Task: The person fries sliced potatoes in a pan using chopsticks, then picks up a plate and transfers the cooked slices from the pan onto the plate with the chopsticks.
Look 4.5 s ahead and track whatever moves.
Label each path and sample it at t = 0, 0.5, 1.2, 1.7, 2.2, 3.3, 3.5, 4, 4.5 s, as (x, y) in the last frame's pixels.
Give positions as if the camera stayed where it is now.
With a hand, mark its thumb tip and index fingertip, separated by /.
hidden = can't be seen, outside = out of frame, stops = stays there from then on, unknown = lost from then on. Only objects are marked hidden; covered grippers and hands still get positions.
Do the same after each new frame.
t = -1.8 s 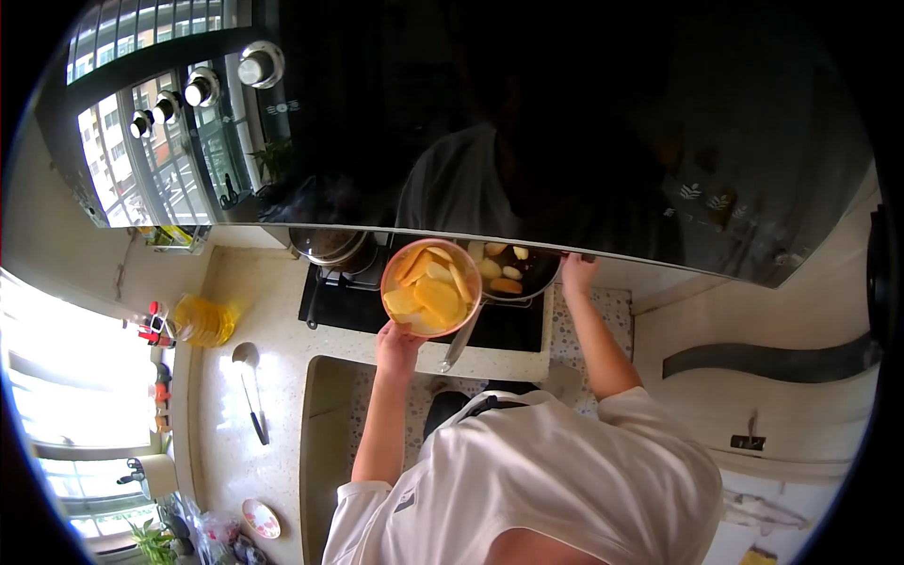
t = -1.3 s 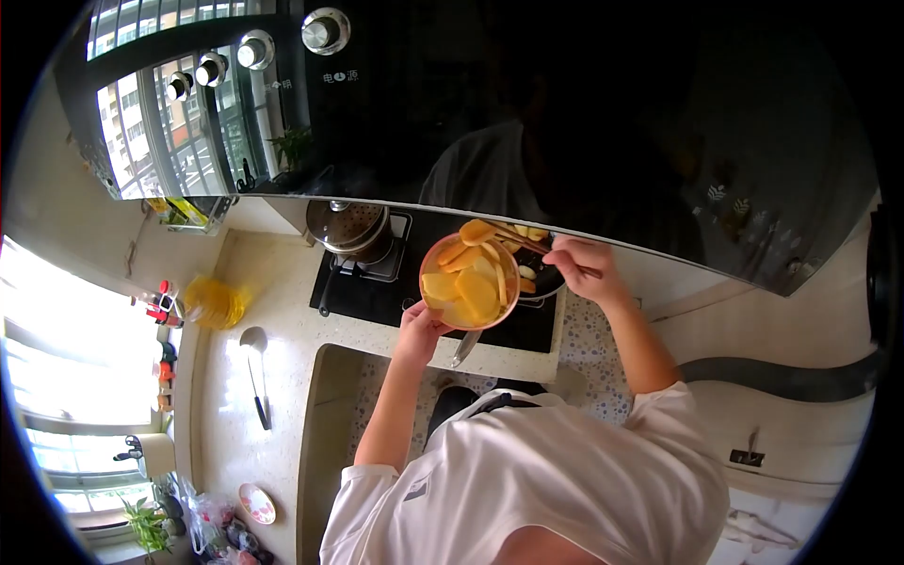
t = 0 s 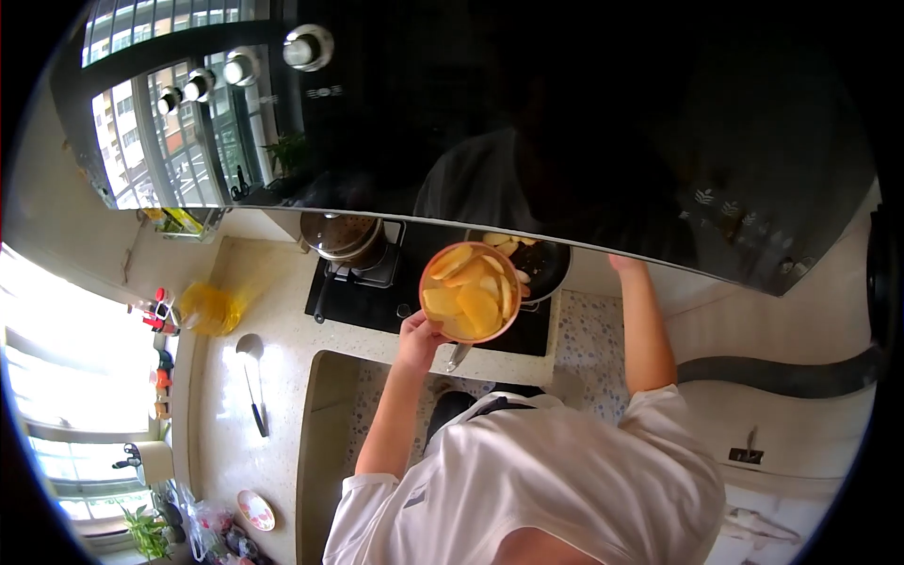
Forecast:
pink round plate: (470, 292) (461, 299) (462, 300) (465, 291) (453, 288) (442, 295) (449, 291) (460, 278) (413, 289)
pair of brown chopsticks: hidden hidden hidden hidden hidden hidden hidden (527, 299) (554, 285)
pale oval potato slice: hidden hidden hidden hidden hidden hidden hidden (453, 263) (419, 272)
left hand: (440, 320)/(449, 311) (433, 326)/(441, 316) (433, 321)/(442, 313) (439, 308)/(449, 298) (431, 307)/(439, 298) (422, 322)/(427, 311) (429, 312)/(436, 302) (438, 307)/(446, 296) (398, 328)/(402, 315)
right hand: (627, 204)/(618, 197) (586, 234)/(584, 232) (602, 240)/(596, 240) (619, 241)/(610, 238) (608, 240)/(592, 253) (595, 237)/(583, 247) (618, 244)/(603, 250) (549, 310)/(541, 314) (615, 285)/(587, 300)

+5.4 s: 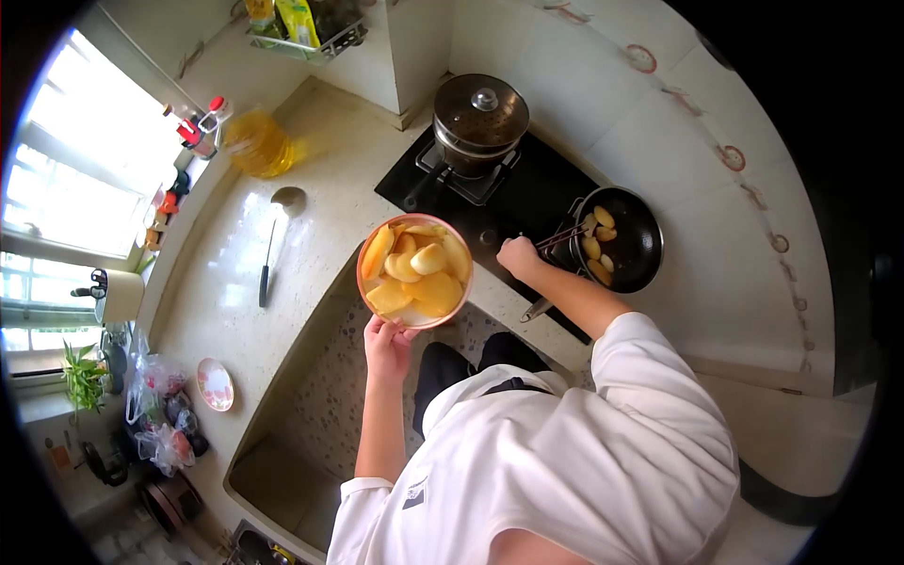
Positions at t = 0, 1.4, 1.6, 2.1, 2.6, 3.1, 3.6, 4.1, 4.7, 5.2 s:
pink round plate: (414, 271) (428, 259) (439, 254) (509, 237) (547, 241) (549, 242) (555, 241) (553, 243) (587, 241) (580, 241)
pair of brown chopsticks: (554, 239) (554, 243) (557, 246) (684, 256) (653, 296) hidden hidden hidden (700, 272) (698, 281)
pale oval potato slice: (428, 260) (441, 249) (451, 243) (522, 230) (562, 233) (562, 231) (568, 232) (566, 232) (600, 229) (593, 228)
long browned potato slice: (599, 271) (599, 271) (599, 271) (599, 271) (599, 271) (605, 264) (612, 257) (619, 257) (628, 229) (584, 236)
left hand: (396, 320)/(399, 305) (404, 303)/(409, 289) (412, 298)/(418, 285) (475, 273)/(482, 261) (513, 274)/(519, 261) (516, 277)/(522, 265) (521, 277)/(527, 266) (519, 277)/(527, 269) (554, 268)/(562, 261) (548, 268)/(555, 259)
right hand: (515, 258)/(515, 253) (515, 259)/(515, 262) (514, 260)/(517, 263) (679, 248)/(675, 260) (663, 284)/(653, 287) (662, 276)/(664, 269) (653, 264)/(656, 257) (672, 274)/(668, 278) (740, 288)/(715, 285) (740, 291)/(717, 292)

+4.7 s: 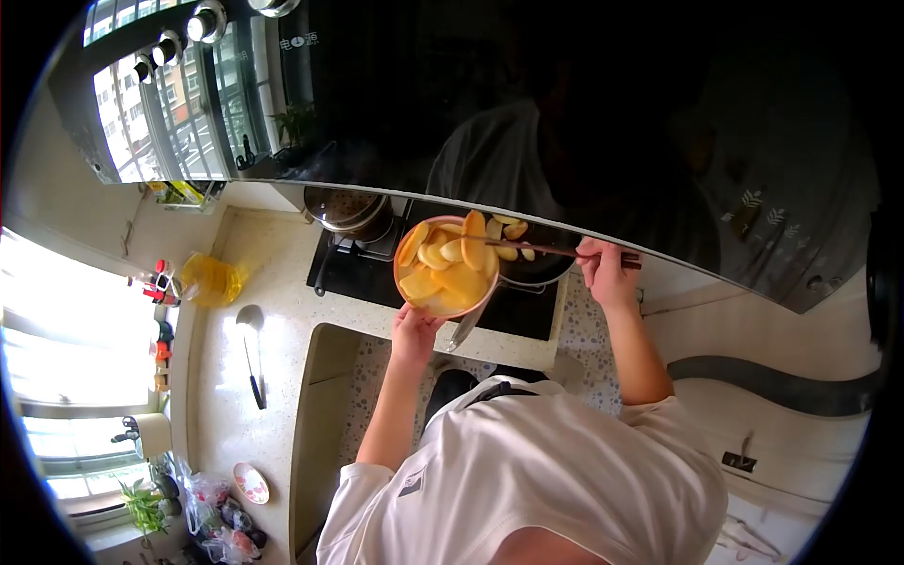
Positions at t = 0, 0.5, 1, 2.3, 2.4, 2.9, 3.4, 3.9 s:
pink round plate: (446, 267) (441, 270) (429, 273) (456, 272) (457, 274) (431, 278) (422, 284) (430, 278)
pair of brown chopsticks: (551, 250) (557, 259) (560, 261) (539, 242) (537, 243) (546, 247) (540, 244) (568, 236)
pale oval potato slice: (455, 250) (449, 252) (437, 255) (470, 260) (471, 262) (444, 264) (435, 268) (442, 263)
long browned potato slice: (473, 240) (471, 252) (457, 255) (494, 263) (495, 266) (466, 262) (456, 266) (463, 263)
small pale potato slice: (527, 251) (527, 251) (527, 251) (456, 238) (450, 245) (420, 251) (411, 256) (418, 249)
left hand: (423, 306)/(430, 295) (418, 308)/(425, 296) (410, 313)/(414, 301) (430, 305)/(439, 296) (430, 306)/(438, 297) (409, 315)/(414, 307) (400, 321)/(407, 311) (408, 317)/(413, 303)
right hand: (611, 242)/(582, 252) (618, 243)/(591, 257) (570, 248)/(562, 256) (581, 224)/(565, 239) (575, 222)/(560, 238) (558, 232)/(551, 243) (544, 228)/(546, 240) (601, 229)/(588, 236)

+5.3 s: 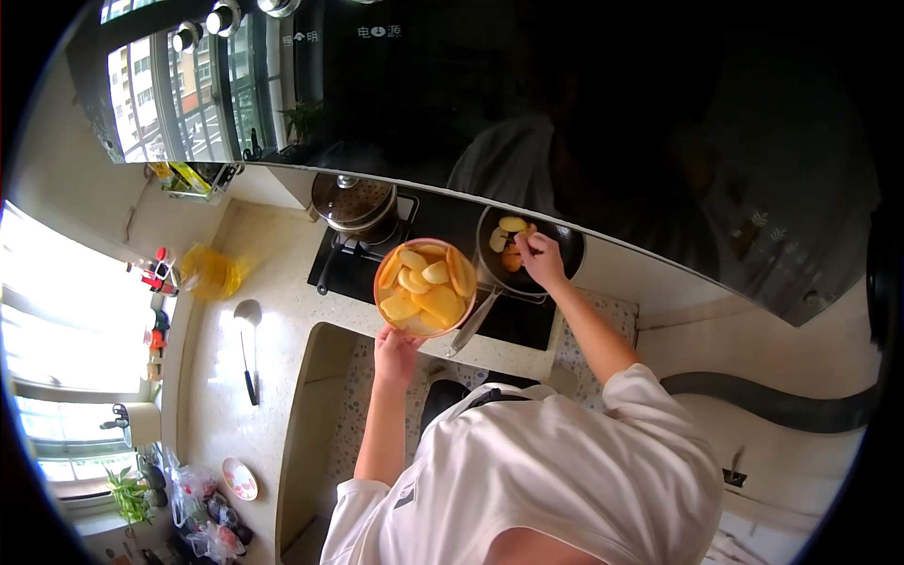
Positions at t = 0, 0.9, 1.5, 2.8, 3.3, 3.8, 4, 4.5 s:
pair of brown chopsticks: (523, 246) (551, 235) (541, 237) hidden hidden (609, 256) (551, 260) (528, 273)
small pale potato slice: (412, 260) (418, 256) (420, 256) (419, 257) (425, 253) (423, 253) (425, 251) (431, 252)
yellow oval potato slice: (513, 225) (513, 225) (513, 225) hidden hidden hidden (474, 234) (447, 260)
right hand: (519, 239)/(522, 246) (578, 230)/(569, 238) (548, 230)/(542, 239) (562, 229)/(567, 225) (556, 231)/(560, 231) (616, 236)/(613, 237) (612, 258)/(592, 268) (577, 258)/(558, 279)

